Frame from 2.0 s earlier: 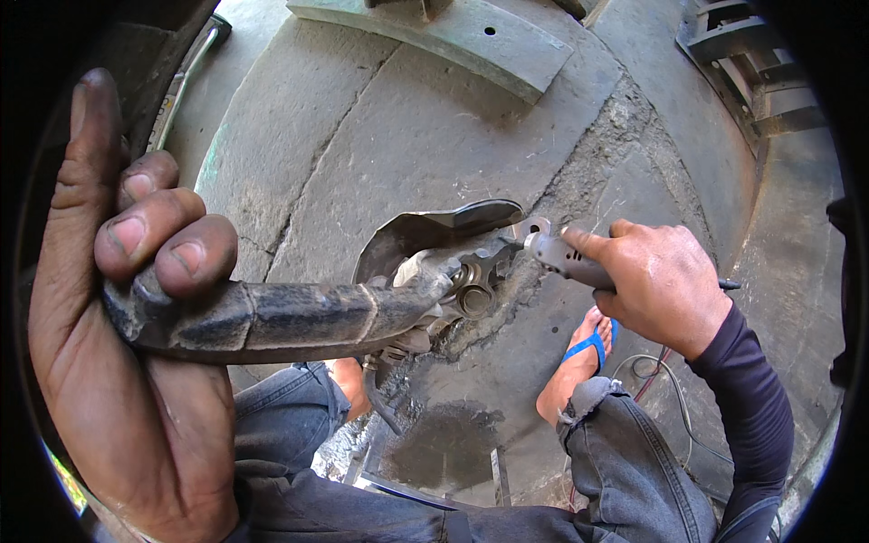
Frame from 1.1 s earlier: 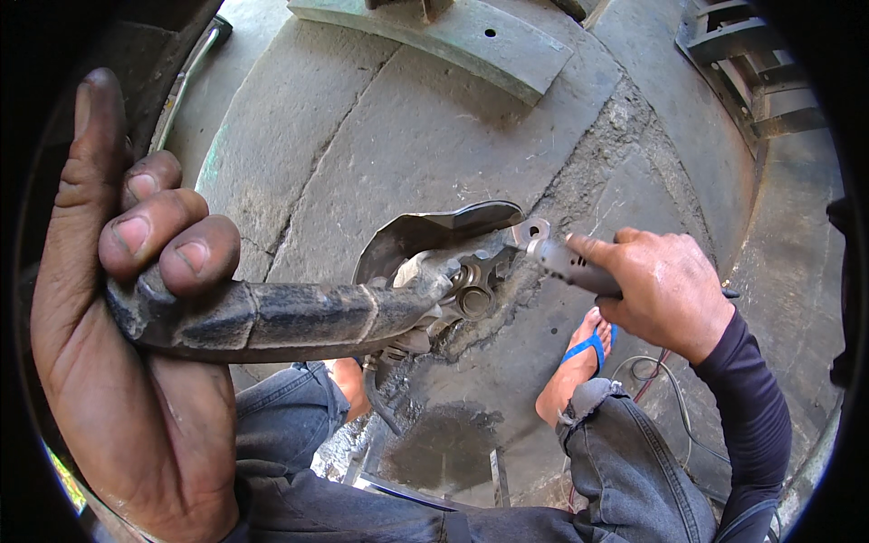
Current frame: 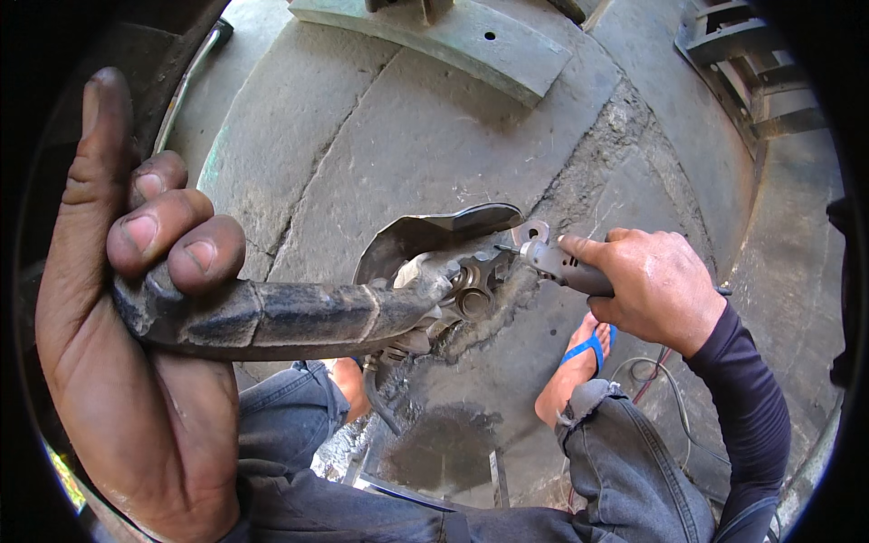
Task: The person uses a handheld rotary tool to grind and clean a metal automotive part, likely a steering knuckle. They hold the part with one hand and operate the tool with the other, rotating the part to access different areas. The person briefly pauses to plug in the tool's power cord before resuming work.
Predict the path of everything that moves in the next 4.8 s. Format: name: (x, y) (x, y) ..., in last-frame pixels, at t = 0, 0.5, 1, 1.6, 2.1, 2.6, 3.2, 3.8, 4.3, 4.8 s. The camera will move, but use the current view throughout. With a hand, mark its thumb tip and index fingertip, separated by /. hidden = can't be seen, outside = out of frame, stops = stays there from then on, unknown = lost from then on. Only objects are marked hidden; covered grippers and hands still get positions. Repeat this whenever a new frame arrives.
gray corded rotary tool: (578, 270) (581, 265) (587, 261) (590, 270) (595, 267) (592, 273) (589, 264) (572, 263) (563, 261) (557, 271)
left hand: (83, 202)/(127, 115) (82, 205)/(138, 130) (81, 209)/(132, 134) (83, 210)/(127, 124) (87, 210)/(131, 130) (92, 190)/(144, 111) (87, 203)/(128, 119) (82, 219)/(122, 129) (84, 216)/(130, 134) (76, 210)/(132, 143)
right hand: (613, 294)/(578, 240) (618, 291)/(583, 238) (622, 292)/(587, 241) (622, 294)/(588, 242) (623, 300)/(592, 244) (628, 297)/(591, 247) (617, 298)/(583, 243) (606, 288)/(578, 246) (595, 283)/(568, 244) (594, 291)/(562, 254)

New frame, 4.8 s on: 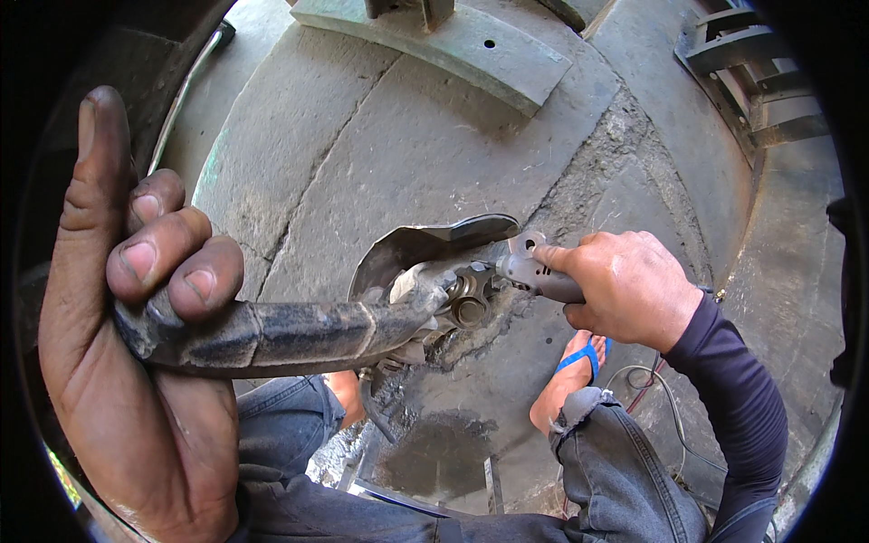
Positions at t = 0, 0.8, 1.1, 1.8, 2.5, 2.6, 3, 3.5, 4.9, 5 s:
metal steering knuckle with long arm: (420, 305) (418, 305) (417, 305) (424, 305) (422, 303) (418, 304) (423, 303) (431, 299) stops
gray corded rotary tool: (553, 281) (563, 272) (563, 272) (546, 273) (553, 267) (563, 263) (546, 269) (544, 268) (529, 269) (525, 269)
left hand: (76, 215)/(131, 149) (88, 228)/(131, 150) (84, 218)/(128, 143) (79, 221)/(125, 157) (78, 235)/(112, 152) (79, 238)/(111, 154) (75, 238)/(109, 167) (82, 206)/(145, 129) (81, 218)/(117, 125) (81, 220)/(116, 126)
right hand: (590, 301)/(558, 264) (596, 281)/(568, 255) (590, 277)/(565, 256) (581, 281)/(548, 255) (590, 281)/(554, 250) (599, 276)/(571, 247) (580, 281)/(552, 251) (575, 296)/(536, 245) (563, 283)/(531, 250) (563, 283)/(531, 250)

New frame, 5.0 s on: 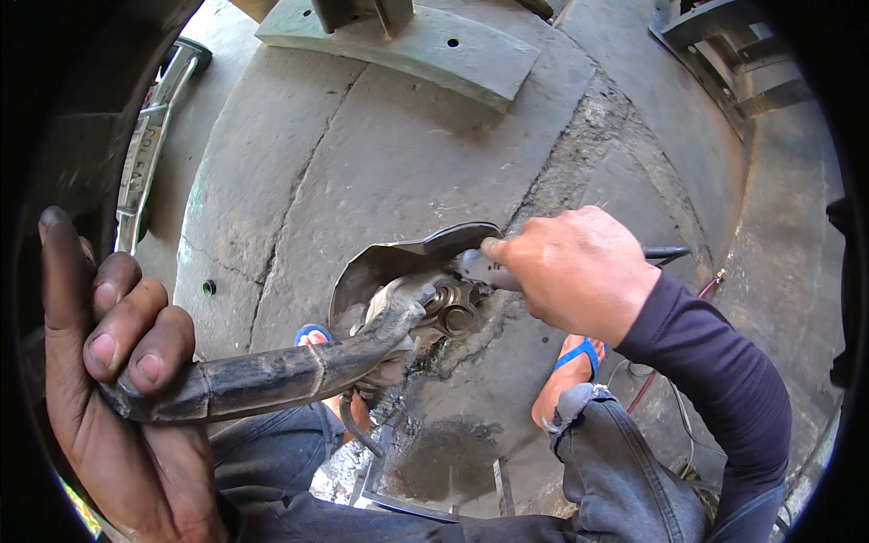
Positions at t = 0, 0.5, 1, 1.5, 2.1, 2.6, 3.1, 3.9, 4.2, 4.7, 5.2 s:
gray corded rotary tool: (505, 274) (509, 275) (529, 274) (529, 273) (524, 273) (521, 276) (502, 285) (497, 290) (517, 279) (497, 286) (506, 282)
right hand: (546, 285)/(510, 254) (535, 278)/(535, 272) (563, 290)/(517, 250) (566, 291)/(520, 248) (561, 283)/(519, 247) (559, 284)/(524, 256) (552, 293)/(503, 253) (531, 289)/(525, 277) (552, 294)/(526, 261) (538, 308)/(493, 253) (542, 309)/(499, 252)

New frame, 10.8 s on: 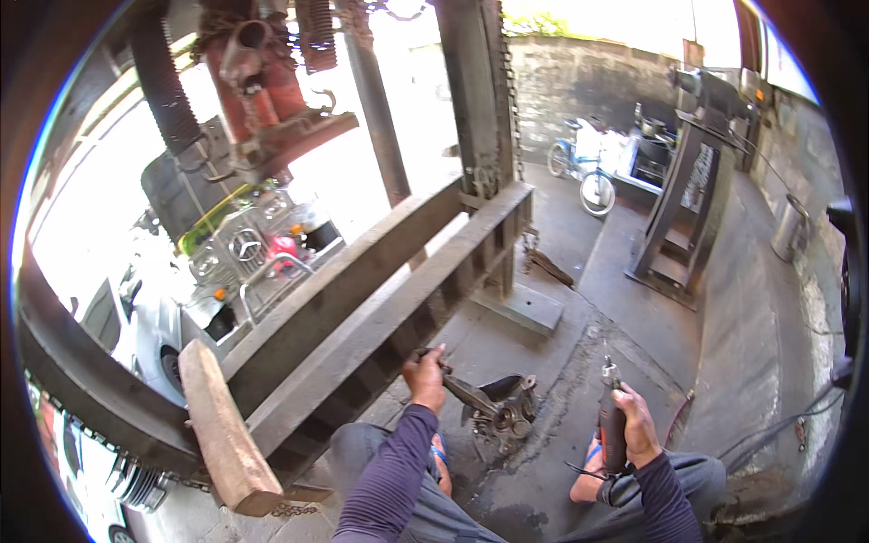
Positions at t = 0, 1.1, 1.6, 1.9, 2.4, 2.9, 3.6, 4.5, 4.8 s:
metal steering knuckle with long arm: (497, 409) (500, 406) (489, 408) (488, 405) (498, 408) (495, 394) (477, 387) stops
gray corded rotary tool: (612, 424) (597, 421) (573, 430) (573, 436) (564, 441) stops
left hand: (440, 344)/(433, 351) (433, 350)/(426, 356) (446, 349)/(443, 359) (443, 352)/(439, 362) (441, 358)/(431, 357) (464, 366)/(458, 357) (464, 345)/(457, 345) (426, 348)/(427, 341) (117, 379)/(116, 321)
right hand: (615, 390)/(606, 393) (591, 429)/(586, 412) (563, 422)/(583, 411) (555, 445)/(581, 436) (532, 404)/(541, 393) (475, 413)/(483, 386) (459, 387)/(468, 366) (518, 313)/(512, 304) (764, 325)/(733, 271)

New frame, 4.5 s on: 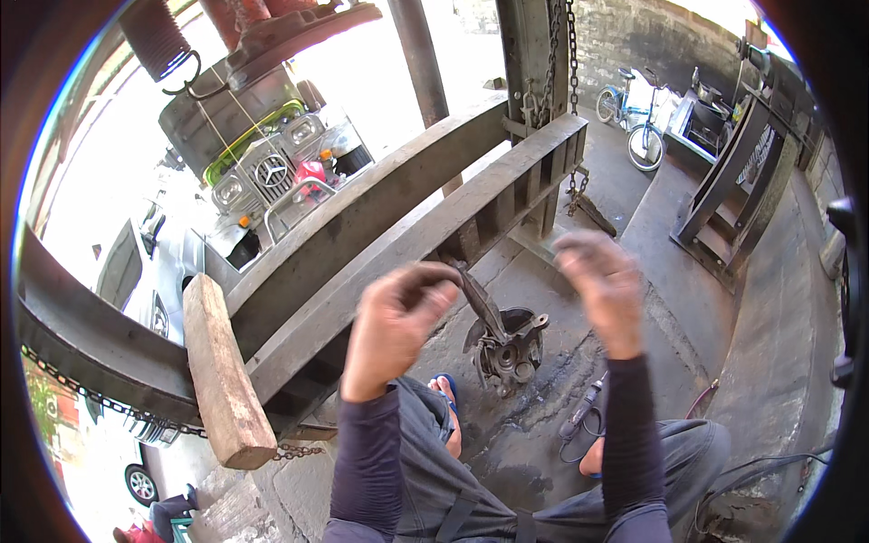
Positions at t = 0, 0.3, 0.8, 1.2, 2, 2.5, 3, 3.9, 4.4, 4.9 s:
left hand: (451, 292)/(454, 283) (48, 367)/(33, 300) (345, 479)/(360, 471) outside (339, 507)/(351, 517) (338, 505)/(349, 515) (338, 503)/(350, 512) outside (416, 366)/(413, 352) (481, 278)/(480, 282)

